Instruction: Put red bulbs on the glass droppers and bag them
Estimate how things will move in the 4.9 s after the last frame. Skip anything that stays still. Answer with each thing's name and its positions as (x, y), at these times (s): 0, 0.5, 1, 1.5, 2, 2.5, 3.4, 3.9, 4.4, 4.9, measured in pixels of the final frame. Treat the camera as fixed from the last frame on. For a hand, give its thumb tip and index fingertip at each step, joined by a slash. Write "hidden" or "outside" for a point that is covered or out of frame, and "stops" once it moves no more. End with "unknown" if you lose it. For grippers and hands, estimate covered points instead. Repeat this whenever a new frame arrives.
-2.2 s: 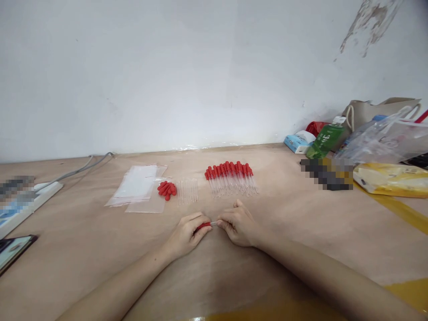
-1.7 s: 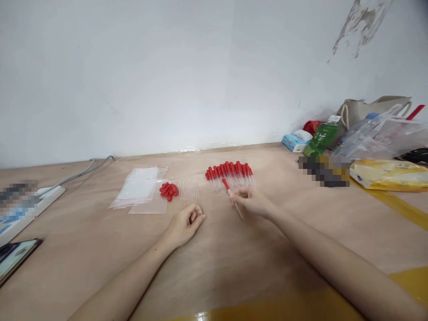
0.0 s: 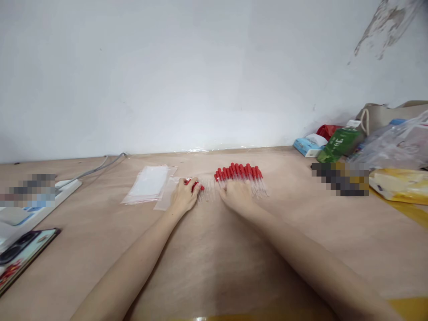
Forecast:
red rubber bulb: (200, 187) (209, 182) (208, 176) (209, 206) (211, 209) (214, 218) (230, 179) (225, 173) hidden hidden
clear glass dropper tube: (220, 189) (238, 193) (238, 192) (227, 206) (228, 211) (230, 215) (238, 198) (230, 187) hidden hidden
left hand: (198, 184)/(197, 179) (198, 181)/(194, 175) (211, 179)/(212, 178) (214, 209)/(207, 207) (214, 211)/(216, 209) (218, 219)/(221, 219) (212, 215)/(216, 207) (213, 216)/(217, 216) (184, 190)/(181, 189) (188, 190)/(191, 188)
right hand: (224, 188)/(227, 193) (245, 198)/(246, 200) (244, 198)/(240, 193) (234, 210)/(231, 210) (231, 215)/(229, 215) (235, 213)/(230, 216) (235, 191)/(236, 198) (229, 175)/(233, 180) (214, 188)/(219, 191) (214, 187)/(217, 193)

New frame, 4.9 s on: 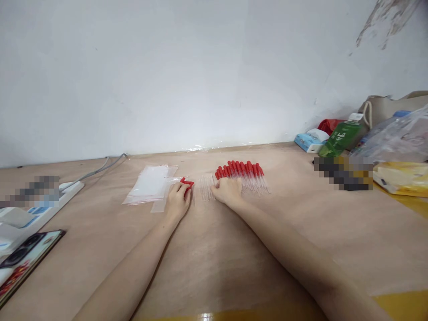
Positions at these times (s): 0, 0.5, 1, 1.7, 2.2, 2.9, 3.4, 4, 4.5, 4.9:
red rubber bulb: (187, 191) (213, 200) (217, 208) (220, 215) (220, 218) (220, 179) (212, 177) stops
clear glass dropper tube: (213, 189) (241, 195) (238, 207) (234, 214) (234, 216) (228, 191) hidden hidden hidden hidden
red rubber bulb: hidden hidden hidden hidden hidden hidden (180, 188) (176, 189) (206, 196) (215, 204)
clear glass dropper tube: hidden hidden hidden hidden hidden hidden hidden (197, 190) (241, 197) (233, 205)
left hand: (189, 189)/(192, 187) (207, 204)/(211, 198) (221, 210)/(225, 210) (223, 217)/(226, 218) (225, 220)/(227, 221) (188, 191)/(186, 185) (184, 190)/(183, 185) (181, 186)/(183, 183) (204, 197)/(205, 190) (216, 207)/(220, 203)
right hand: (215, 186)/(219, 192) (248, 198)/(244, 197) (244, 209)/(240, 209) (240, 213)/(234, 214) (239, 216)/(235, 219) (226, 190)/(231, 197) (206, 187)/(210, 190) (200, 198)/(200, 202) (249, 201)/(240, 198) (243, 206)/(237, 207)

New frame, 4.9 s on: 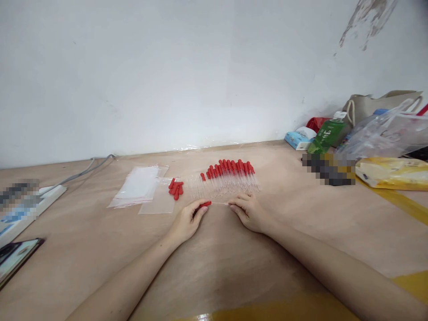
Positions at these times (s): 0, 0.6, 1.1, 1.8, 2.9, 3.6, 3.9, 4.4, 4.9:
red rubber bulb: (205, 204) (204, 206) (206, 214) (205, 207) (205, 174) hidden hidden hidden hidden
clear glass dropper tube: hidden hidden hidden hidden hidden hidden (202, 186) (226, 189) (236, 189)
left hand: (206, 207)/(211, 202) (208, 209)/(210, 204) (210, 215)/(213, 215) (204, 206)/(204, 196) (181, 187)/(184, 182) (179, 189)/(182, 186) (179, 190)/(180, 185) (174, 189)/(178, 185) (177, 189)/(177, 181)
right hand: (233, 205)/(227, 206) (231, 208)/(226, 208) (232, 212)/(226, 214) (228, 208)/(226, 213) (208, 184)/(212, 189) (205, 192)/(207, 191) (205, 191)/(206, 192) (231, 194)/(228, 196) (244, 195)/(239, 195)

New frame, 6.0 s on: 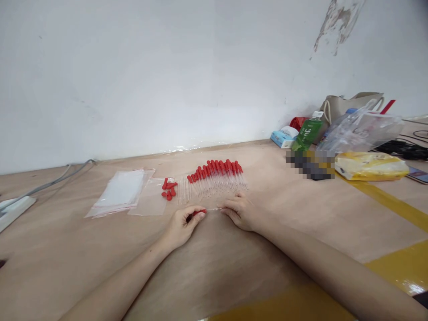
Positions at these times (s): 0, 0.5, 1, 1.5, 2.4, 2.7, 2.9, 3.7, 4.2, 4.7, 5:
red rubber bulb: (200, 211) (203, 217) (199, 205) (195, 171) hidden hidden hidden hidden hidden hidden hidden
clear glass dropper tube: (215, 210) (217, 213) (212, 209) (202, 183) hidden hidden hidden hidden hidden hidden hidden
red rubber bulb: hidden hidden hidden hidden (161, 197) (158, 196) (154, 194) (191, 211) (191, 212) (194, 218) (194, 219)
clear glass dropper tube: hidden hidden hidden hidden hidden (185, 187) (186, 188) (214, 203) (210, 211) (211, 212) (212, 214)
left hand: (204, 214)/(208, 213) (207, 218)/(210, 219) (199, 209)/(203, 201) (165, 191)/(166, 188) (168, 194)/(170, 194) (164, 192)/(167, 192) (160, 189)/(162, 191) (198, 214)/(198, 213) (198, 215)/(199, 209) (201, 220)/(202, 218) (201, 221)/(202, 220)
right hand: (224, 209)/(220, 212) (223, 212)/(222, 216) (217, 211)/(219, 217) (201, 182)/(203, 187) (188, 190)/(190, 192) (187, 190)/(188, 190) (187, 184)/(190, 186) (222, 208)/(219, 210) (218, 212)/(217, 215) (219, 210)/(219, 215) (219, 212)/(221, 219)

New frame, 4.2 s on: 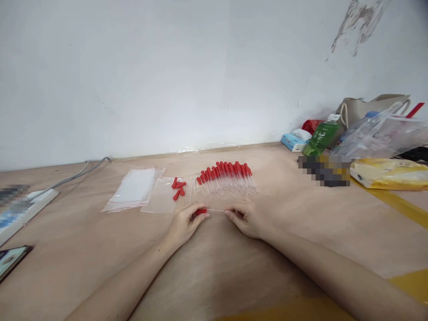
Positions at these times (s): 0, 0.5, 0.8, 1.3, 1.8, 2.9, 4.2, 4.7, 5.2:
red rubber bulb: (201, 211) (203, 218) (203, 219) (203, 218) (228, 173) hidden hidden hidden hidden
clear glass dropper tube: (219, 211) (220, 213) (221, 215) (219, 215) (237, 186) hidden hidden hidden hidden
red rubber bulb: hidden hidden hidden hidden hidden (173, 191) (201, 205) (206, 215) (204, 219)
clear glass dropper tube: hidden hidden hidden hidden hidden (195, 189) (218, 205) (222, 212) (220, 215)
left hand: (207, 215)/(207, 209) (210, 220)/(211, 219) (211, 221)/(211, 221) (211, 220)/(211, 220) (204, 211)/(202, 211) (178, 192)/(177, 191) (203, 209)/(206, 205) (209, 216)/(214, 217) (211, 220)/(213, 220)
right hand: (227, 213)/(226, 216) (228, 212)/(228, 216) (228, 214)/(230, 220) (224, 214)/(229, 222) (232, 185)/(236, 194) (197, 189)/(200, 191) (231, 208)/(220, 206) (230, 210)/(225, 211) (228, 213)/(226, 217)

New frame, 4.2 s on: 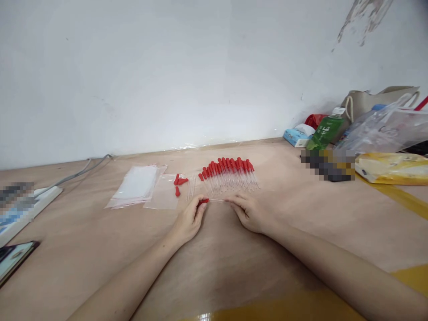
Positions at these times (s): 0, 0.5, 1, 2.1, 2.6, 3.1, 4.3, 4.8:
red rubber bulb: (203, 201) (209, 210) (207, 214) (211, 170) hidden hidden hidden hidden
clear glass dropper tube: (220, 201) (224, 208) (223, 211) (216, 182) hidden hidden hidden hidden
red rubber bulb: (177, 191) (177, 191) (177, 191) (177, 191) (178, 190) (183, 192) (202, 199) (200, 203)
clear glass dropper tube: hidden hidden hidden hidden hidden (191, 192) (220, 198) (218, 203)
left hand: (205, 205)/(208, 201) (212, 211)/(216, 212) (213, 215)/(216, 215) (177, 188)/(172, 185) (182, 193)/(179, 189) (184, 195)/(185, 188) (201, 203)/(205, 198) (204, 204)/(206, 201)
right hand: (234, 204)/(223, 202) (232, 205)/(227, 207) (231, 208)/(228, 213) (215, 178)/(217, 185) (201, 184)/(206, 188) (193, 189)/(196, 189) (231, 200)/(224, 200) (227, 206)/(224, 207)

